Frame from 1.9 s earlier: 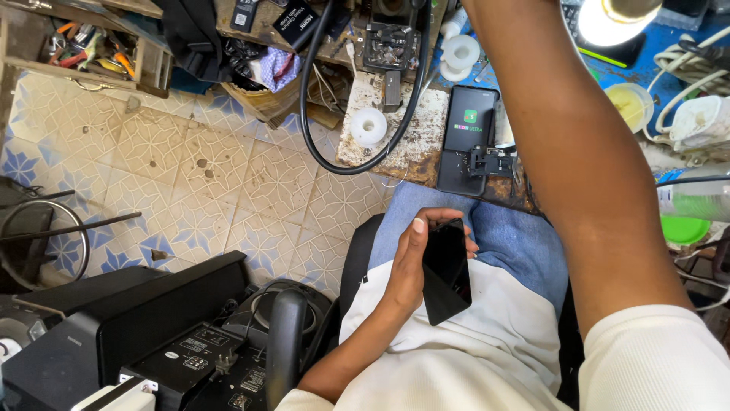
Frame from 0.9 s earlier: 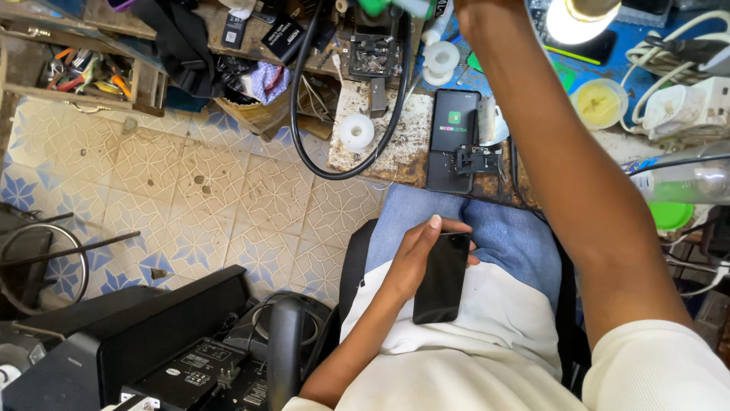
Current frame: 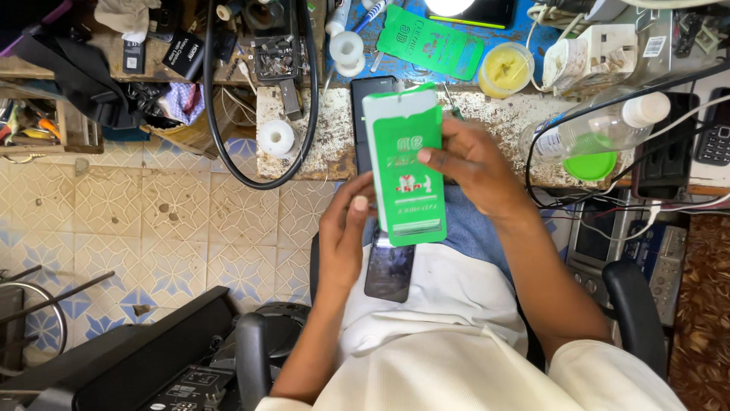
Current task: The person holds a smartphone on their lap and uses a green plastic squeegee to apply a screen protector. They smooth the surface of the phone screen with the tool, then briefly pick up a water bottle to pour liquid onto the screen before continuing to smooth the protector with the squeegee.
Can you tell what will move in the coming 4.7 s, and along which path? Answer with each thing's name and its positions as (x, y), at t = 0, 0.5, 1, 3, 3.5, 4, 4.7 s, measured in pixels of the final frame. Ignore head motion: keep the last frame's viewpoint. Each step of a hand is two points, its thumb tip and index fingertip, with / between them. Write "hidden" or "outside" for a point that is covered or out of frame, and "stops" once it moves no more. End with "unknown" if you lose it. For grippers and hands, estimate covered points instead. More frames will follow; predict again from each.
green plastic card printed 9D Ceramics: (411, 174) (424, 168) (457, 233) (440, 254) (440, 254) (447, 246) (386, 226)
bunch of white and green plastic cards: (394, 108) (379, 151) (402, 70) hidden hidden hidden hidden
left hand: (360, 205)/(377, 180) (395, 177)/(385, 177) (389, 69)/(399, 61) unknown
right hand: (420, 160)/(411, 136) (453, 139)/(449, 133) (481, 205)/(477, 193) (461, 225)/(451, 221) (461, 227)/(450, 218) (474, 225)/(479, 194) (606, 181)/(637, 184)

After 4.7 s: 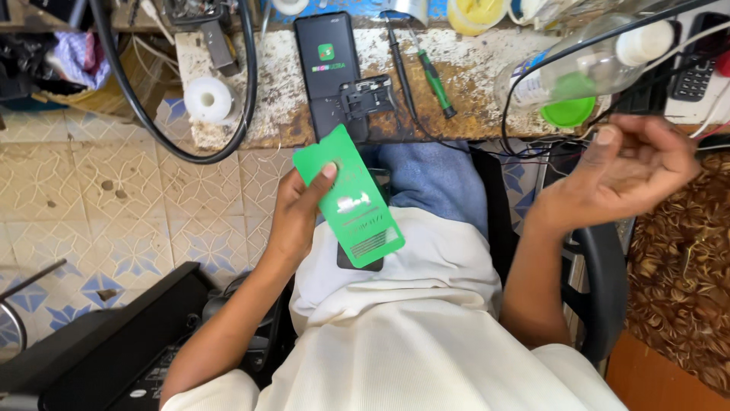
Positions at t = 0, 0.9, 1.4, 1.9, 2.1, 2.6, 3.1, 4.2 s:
black smartphone: (363, 226) (362, 233) (351, 232) (356, 246) (353, 247) (346, 241) stops
green plastic card printed 9D Ceramics: (349, 196) (479, 150) (447, 165) (464, 189) (463, 185) (457, 207) (462, 217) (460, 222)
left hand: (339, 175)/(347, 172) (379, 205)/(360, 185) (331, 190)/(362, 194) (310, 190)/(366, 194) (307, 193)/(366, 195) (296, 200)/(351, 191) (293, 211)/(349, 194) (291, 212)/(345, 193)
right hand: (594, 133)/(627, 134) (422, 190)/(430, 196) (397, 202)/(398, 217) (382, 200)/(382, 207) (383, 204)/(386, 199) (372, 208)/(391, 188) (378, 217)/(401, 188) (380, 220)/(411, 189)

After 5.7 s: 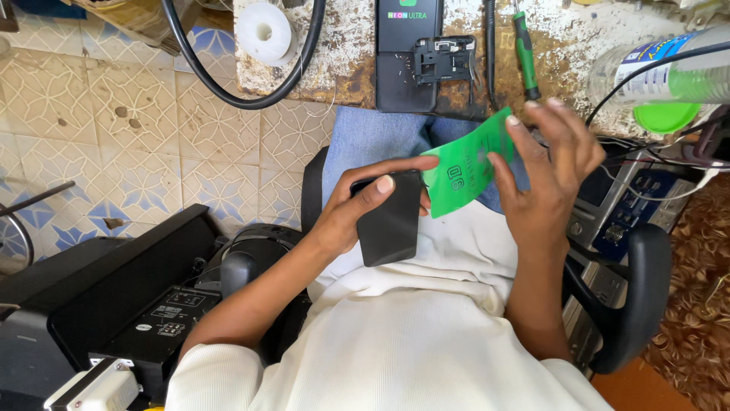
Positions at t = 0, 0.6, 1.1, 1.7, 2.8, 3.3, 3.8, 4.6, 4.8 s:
black smartphone: (389, 218) (385, 237) (402, 243) (399, 246) (398, 251) (396, 254) (399, 255) (412, 257) (412, 258)
green plastic card printed 9D Ceramics: (470, 163) (522, 170) (538, 147) (463, 184) (462, 212) (448, 209) (466, 209) (499, 217) (503, 227)
left hand: (393, 187)/(430, 169) (342, 164)/(437, 176) (384, 170)/(441, 196) (393, 172)/(439, 188) (392, 175)/(434, 201) (400, 175)/(437, 205) (406, 180)/(438, 206) (426, 206)/(458, 231) (427, 206)/(458, 237)
right hand: (500, 152)/(508, 128) (530, 159)/(526, 152) (428, 200)/(437, 196) (420, 199)/(426, 197) (413, 206)/(418, 202) (413, 206)/(418, 206) (412, 207)/(417, 204) (438, 211)/(446, 214) (440, 211)/(445, 209)

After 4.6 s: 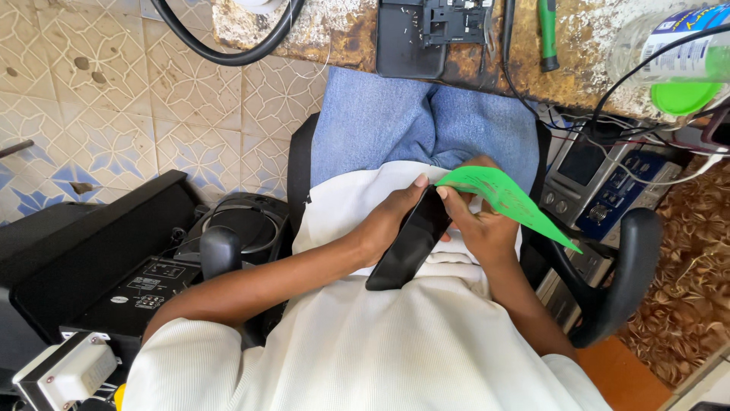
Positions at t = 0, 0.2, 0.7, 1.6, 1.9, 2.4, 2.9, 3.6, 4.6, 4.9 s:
black smartphone: (411, 239) (411, 240) (412, 238) (417, 221) (421, 219) (418, 218) (393, 193) (399, 218) (405, 214) (405, 215)
green plastic card printed 9D Ceramics: (508, 200) (512, 211) (512, 204) (586, 177) (585, 189) (588, 163) (496, 137) (513, 187) (548, 158) (549, 172)
left hand: (429, 185)/(460, 212) (431, 185)/(461, 219) (429, 184)/(463, 209) (392, 166)/(450, 163) (398, 178)/(454, 160) (414, 186)/(455, 164) (418, 190)/(453, 145) (408, 192)/(463, 164) (369, 150)/(445, 157) (368, 160)/(441, 164)
right hand: (441, 191)/(449, 194) (444, 190)/(450, 189) (440, 189)/(443, 187) (469, 189)/(475, 187) (459, 192)/(472, 183) (464, 180)/(468, 182) (450, 212)/(447, 179) (517, 135)/(516, 130) (442, 174)/(448, 168) (446, 173)/(445, 174)

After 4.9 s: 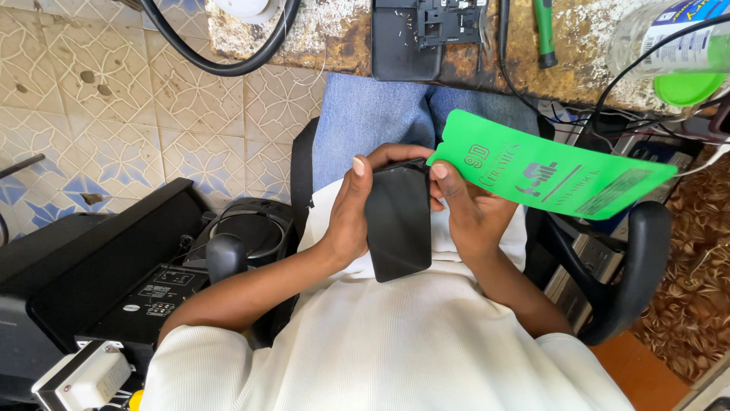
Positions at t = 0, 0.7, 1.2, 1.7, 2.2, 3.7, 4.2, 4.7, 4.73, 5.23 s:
green plastic card printed 9D Ceramics: (545, 170) (522, 215) (522, 202) (517, 195) (520, 173) (518, 173) (518, 196) (484, 218) (481, 219) (467, 222)
left hand: (359, 167)/(434, 167) (360, 182)/(422, 159) (351, 189)/(415, 160) (348, 179)/(409, 156) (352, 168)/(411, 154) (347, 154)/(416, 151) (357, 156)/(420, 158) stops
right hand: (441, 175)/(440, 176) (425, 175)/(436, 169) (423, 181)/(445, 160) (417, 182)/(445, 156) (423, 180)/(432, 158) (432, 186)/(433, 168) (430, 182)/(442, 161) (425, 178)/(431, 178) (424, 176)/(429, 182) (423, 167)/(426, 182)

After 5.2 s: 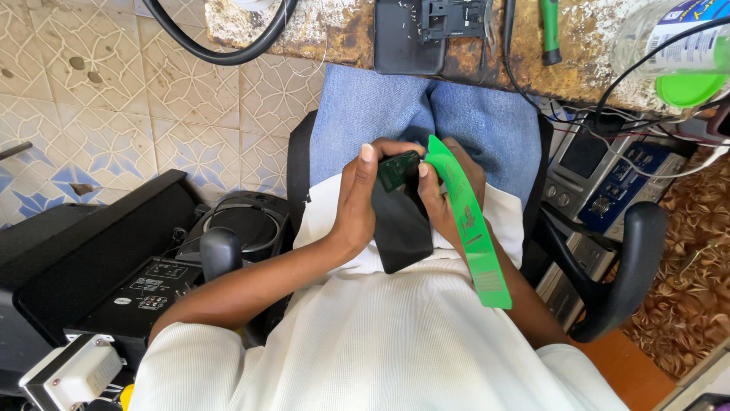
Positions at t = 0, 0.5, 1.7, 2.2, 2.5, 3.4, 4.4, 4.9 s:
black smartphone: (403, 212) (398, 204) (388, 166) (370, 148) (366, 149) (365, 150) (367, 152) (358, 142)
green plastic card printed 9D Ceramics: (470, 220) (520, 173) (485, 70) (438, 32) (432, 32) (432, 36) (435, 41) (433, 26)
clear plastic water bottle: (673, 38) (673, 38) (665, 135) (563, 88) (565, 87) (581, 90) (577, 92) (706, 40)
left hand: (364, 153)/(421, 156) (353, 138)/(418, 143) (312, 96)/(388, 91) (285, 80)/(363, 66) (284, 81)/(360, 67) (286, 79)/(364, 66) (290, 78)/(366, 71) (267, 73)/(347, 63)
right hand: (427, 164)/(429, 179) (430, 173)/(442, 150) (630, 162)/outside (522, 136)/(546, 66) (522, 125)/(544, 62) (576, 101)/(544, 69) (530, 120)/(567, 68) (649, 84)/outside

